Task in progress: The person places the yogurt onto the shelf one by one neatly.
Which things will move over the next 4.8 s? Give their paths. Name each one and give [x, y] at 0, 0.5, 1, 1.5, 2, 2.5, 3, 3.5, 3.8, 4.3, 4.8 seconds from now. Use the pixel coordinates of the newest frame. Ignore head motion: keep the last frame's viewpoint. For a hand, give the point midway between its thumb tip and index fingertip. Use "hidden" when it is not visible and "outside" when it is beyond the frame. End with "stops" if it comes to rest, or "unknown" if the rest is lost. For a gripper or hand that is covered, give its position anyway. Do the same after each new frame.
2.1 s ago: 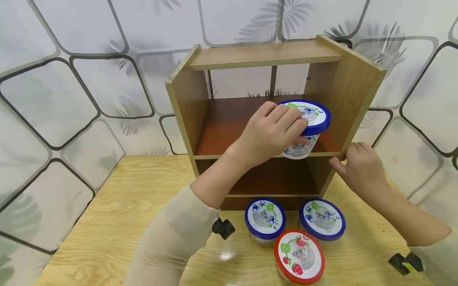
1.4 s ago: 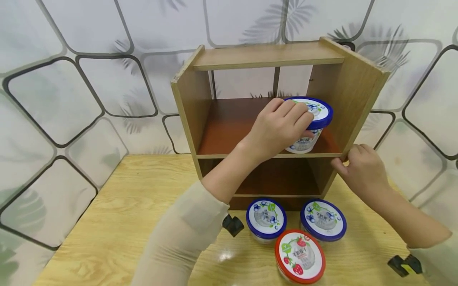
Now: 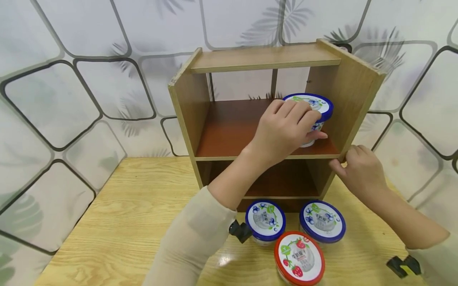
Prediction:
left hand: [319, 122] [321, 138] [313, 164] [306, 195] [292, 207] [271, 216] [251, 226] [248, 225] [249, 227] stops

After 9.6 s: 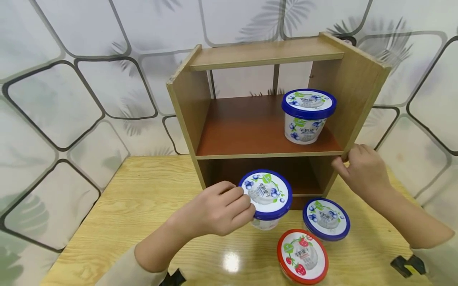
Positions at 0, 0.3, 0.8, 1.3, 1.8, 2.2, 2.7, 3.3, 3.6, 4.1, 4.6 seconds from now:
blue-lidded yogurt tub: [266, 199] [264, 197] [257, 187] [247, 166] [235, 146] [232, 139] [233, 133] [230, 125] [230, 123] [230, 120] [229, 119]
left hand: [251, 207] [252, 206] [247, 195] [240, 175] [232, 155] [228, 146] [230, 137] [228, 126] [230, 123] [231, 118] [233, 120]

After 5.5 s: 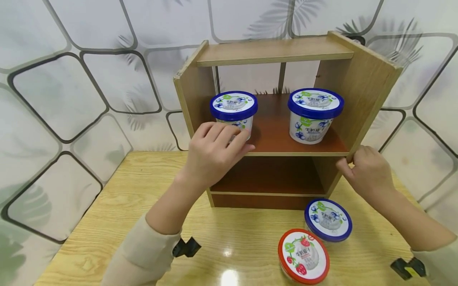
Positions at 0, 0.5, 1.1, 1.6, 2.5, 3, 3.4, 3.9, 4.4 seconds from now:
left hand: [250, 138] [255, 153] [272, 181] [285, 208] [299, 269] [307, 276] [309, 278] [308, 276] [302, 275]

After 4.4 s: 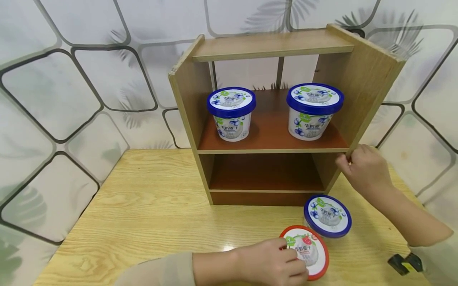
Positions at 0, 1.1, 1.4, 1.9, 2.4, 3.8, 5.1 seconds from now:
red-lidded strawberry yogurt tub: [304, 253] [293, 243] [290, 237] [276, 223] [270, 199] [291, 181] [301, 171]
left hand: [302, 272] [281, 255] [276, 250] [262, 236] [258, 214] [280, 189] [293, 173]

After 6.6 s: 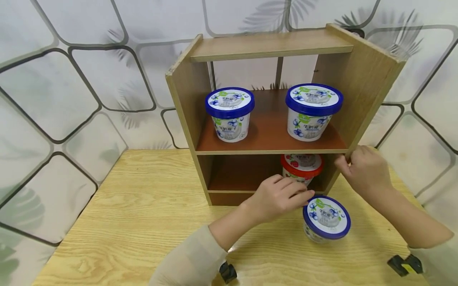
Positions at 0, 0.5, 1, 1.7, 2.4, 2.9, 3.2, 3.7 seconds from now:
blue-lidded yogurt tub: [326, 219] [326, 219] [326, 219] [326, 219] [326, 219] [322, 221] [316, 221] [303, 222]
left hand: [312, 195] [314, 214] [317, 228] [317, 227] [317, 226] [311, 227] [305, 226] [292, 227]

